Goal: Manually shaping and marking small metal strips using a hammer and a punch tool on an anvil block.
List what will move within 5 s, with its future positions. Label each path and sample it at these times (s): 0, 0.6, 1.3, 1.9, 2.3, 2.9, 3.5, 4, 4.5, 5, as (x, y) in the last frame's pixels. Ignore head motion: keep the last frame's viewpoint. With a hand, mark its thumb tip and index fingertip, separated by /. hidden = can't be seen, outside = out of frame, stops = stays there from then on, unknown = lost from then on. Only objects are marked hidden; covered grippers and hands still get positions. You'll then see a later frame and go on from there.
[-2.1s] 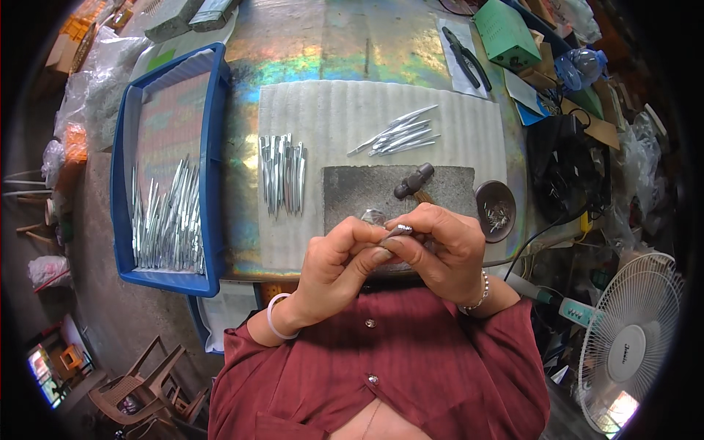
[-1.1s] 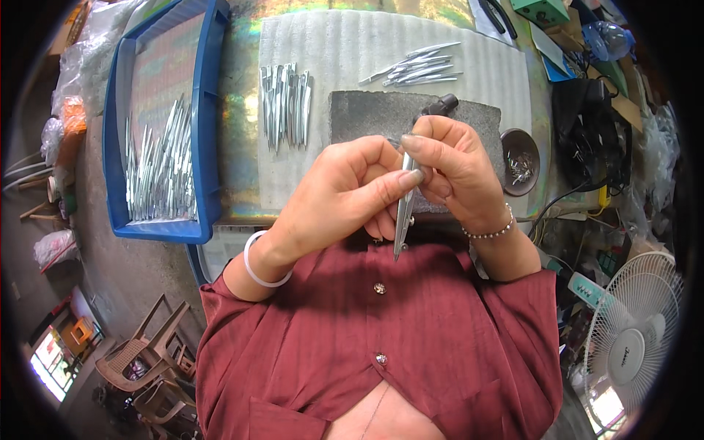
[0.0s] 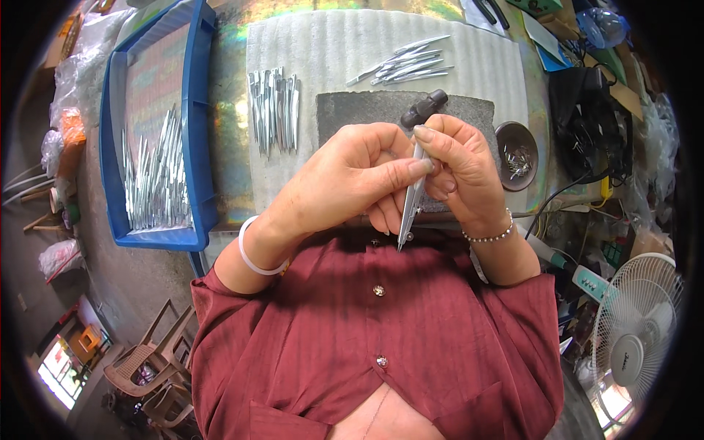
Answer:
ball-peen hammer with wooden handle: (426, 112) (426, 112) (426, 112) (426, 112) (426, 112) (426, 112) (426, 112) (439, 133) (445, 159) (434, 156)
slim silver metal strip: (415, 195) (501, 85) (495, 77) stops
slim silver metal strip: (409, 197) (363, 172) (404, 184) (381, 219) (379, 213) (376, 204) (267, 156) (264, 98) hidden hidden
left hand: (424, 159)/(414, 176) (360, 165)/(353, 151) (389, 206)/(380, 199) (383, 220)/(384, 216) (382, 221)/(389, 207) (370, 212)/(383, 195) (271, 140)/(274, 132) (279, 98)/(265, 86) (365, 48)/(363, 39) (398, 50)/(396, 46)
right hand: (428, 129)/(431, 150) (496, 53)/(501, 61) (407, 176)/(395, 173) (377, 179)/(373, 185) (371, 178)/(365, 186) (372, 174)/(365, 177) (428, 170)/(427, 144) (443, 159)/(449, 125) (446, 176)/(445, 146) (432, 177)/(432, 155)

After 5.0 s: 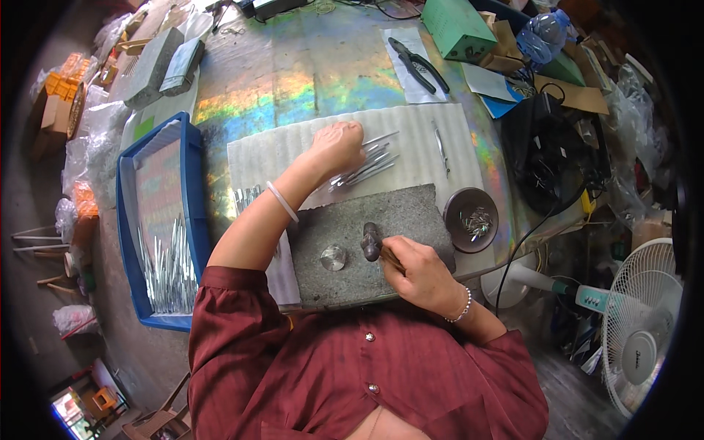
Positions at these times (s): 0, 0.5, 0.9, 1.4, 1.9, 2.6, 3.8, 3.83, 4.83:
ball-peen hammer with wooden handle: (382, 249) (390, 243) (484, 205) (458, 201) (485, 196) (417, 223) (356, 267) (355, 272) (387, 245)
slim silver metal strip: hidden (307, 170) (274, 274) (286, 272) (279, 267) (288, 278) (299, 267) (300, 267) (264, 269)
left hand: (352, 148)/(351, 143) (291, 168)/(289, 161) (264, 274)/(263, 271) (297, 274)/(300, 267) (299, 277)/(303, 270) (313, 292)/(315, 285) (304, 266)/(317, 265) (305, 266)/(317, 265) (269, 270)/(278, 264)
right hand: (387, 264)/(384, 246) (394, 256)/(394, 241) (477, 211)/(481, 207) (462, 212)/(465, 211) (473, 206)/(476, 208) (401, 241)/(396, 225) (329, 278)/(339, 268) (330, 279)/(339, 270) (383, 254)/(374, 241)

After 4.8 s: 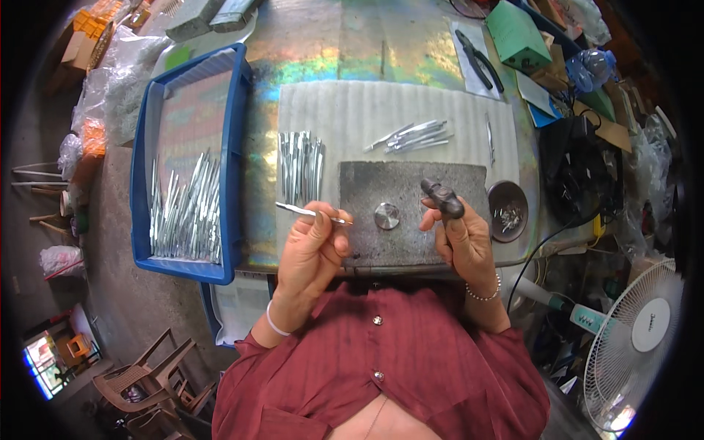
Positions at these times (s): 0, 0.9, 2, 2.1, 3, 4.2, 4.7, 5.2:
ball-peen hammer with wooden handle: (447, 211) (439, 210) (442, 210) (443, 210) (416, 265) (433, 267) (554, 387) (447, 260)
slim silver metal strip: (311, 213) (347, 213) (344, 209) (345, 209) (392, 239) (397, 232) stops
left hand: (317, 215)/(329, 211) (375, 220)/(379, 219) (376, 218)/(377, 218) (375, 218)/(377, 217) (392, 240)/(396, 230) (382, 232)/(393, 224) (387, 234)/(396, 223) (379, 226)/(389, 221)
right hand: (440, 219)/(432, 206) (431, 230)/(428, 200) (429, 229)/(431, 193) (429, 229)/(431, 193) (407, 272)/(406, 249) (460, 291)/(452, 247) (482, 325)/(485, 287) (480, 282)/(474, 243)

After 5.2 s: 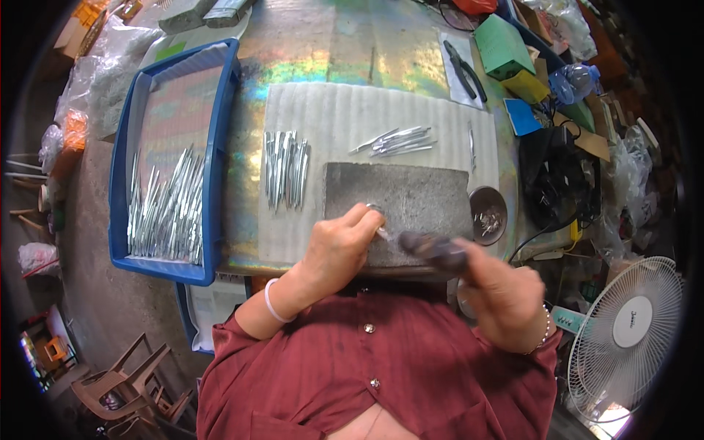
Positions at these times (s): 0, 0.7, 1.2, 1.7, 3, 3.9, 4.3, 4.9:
ball-peen hammer with wooden handle: (449, 257) (428, 204) (430, 210) stops
slim silver metal strip: (472, 147) (472, 147) (474, 130) (470, 220) (406, 235) (387, 264) (390, 259) (395, 258)
slim silver metal strip: (382, 232) (331, 186) (323, 218) (372, 214) (394, 240) (382, 264) (385, 260) (391, 258)
left hand: (366, 226)/(377, 221) (351, 197)/(361, 198) (340, 222)/(349, 218) (369, 230)/(381, 215) (390, 258)/(391, 249) (393, 242)/(388, 246) (397, 230)/(390, 245) (406, 229)/(395, 242)
right hand: (471, 282)/(468, 243) (438, 230)/(438, 199) (474, 137)/(480, 124) (475, 202)/(470, 204) (395, 246)/(402, 237) (399, 213)/(403, 224) (404, 208)/(407, 220) (411, 208)/(413, 221)

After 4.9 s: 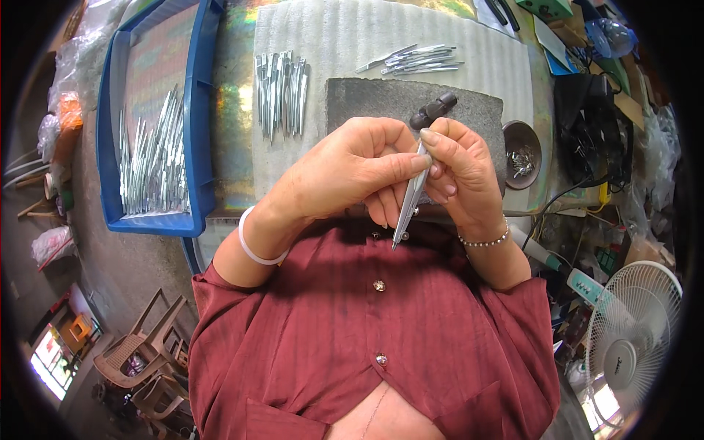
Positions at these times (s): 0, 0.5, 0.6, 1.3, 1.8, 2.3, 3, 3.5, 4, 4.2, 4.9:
ball-peen hammer with wooden handle: (435, 112) (435, 112) (435, 112) (457, 138) (457, 136) (455, 134) (412, 201) (493, 214) (475, 218) (460, 207) (467, 145)
slim silver metal strip: (414, 195) (481, 134) (514, 93) (497, 64) stops
slim silver metal strip: (408, 195) (383, 134) (334, 155) (332, 137) (348, 132) (346, 130) (398, 168) (401, 168) (402, 167) (399, 164) (300, 114)
left hand: (428, 157)/(413, 174) (380, 165)/(369, 148) (352, 164)/(339, 145) (364, 151)/(367, 144) (375, 147)/(378, 141) (376, 142)/(378, 142) (391, 176)/(399, 159) (382, 164)/(394, 153) (384, 164)/(394, 155) (382, 162)/(395, 153) (351, 137)/(362, 133)
right hand: (433, 133)/(436, 149) (511, 77)/(502, 91) (529, 48)/(524, 58) (463, 175)/(467, 138) (465, 176)/(470, 139) (466, 172)/(470, 140) (412, 203)/(413, 183) (490, 249)/(497, 199) (483, 249)/(496, 197) (479, 246)/(486, 195) (484, 183)/(487, 138)

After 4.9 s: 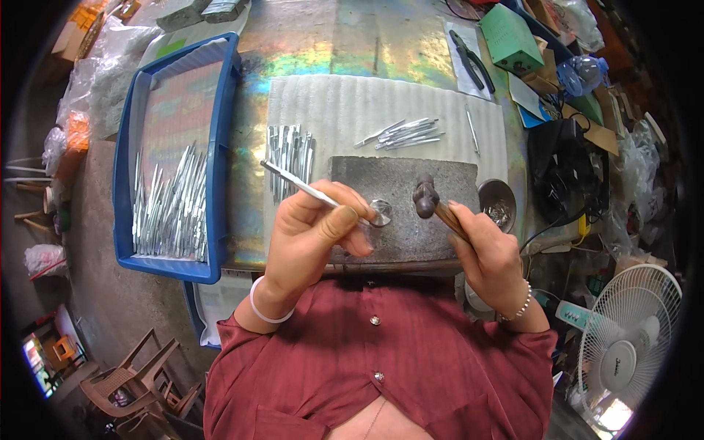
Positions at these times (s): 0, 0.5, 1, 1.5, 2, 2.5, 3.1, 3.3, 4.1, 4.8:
slim silver metal strip: (472, 132) (472, 132) (468, 120) (468, 179) (411, 216) (410, 220) (396, 254) (398, 252) (412, 242) (501, 142)
slim silver metal strip: (315, 192) (336, 177) (339, 208) (375, 207) (399, 220) (399, 224) (392, 254) (394, 253) (409, 242) (350, 209)
left hand: (353, 212)/(361, 209) (349, 185)/(353, 165) (351, 214)/(354, 187) (377, 229)/(381, 195) (390, 237)/(392, 223) (393, 240)/(393, 231) (402, 229)/(390, 237) (406, 224)/(395, 233) (429, 213)/(414, 222) (348, 201)/(346, 199)
right hand: (458, 239)/(458, 204) (469, 177)/(474, 156) (471, 119)/(476, 109) (471, 162)/(465, 152) (406, 226)/(409, 217) (398, 232)/(405, 221) (402, 203)/(410, 215) (406, 198)/(413, 213) (426, 191)/(431, 206) (498, 107)/(500, 118)

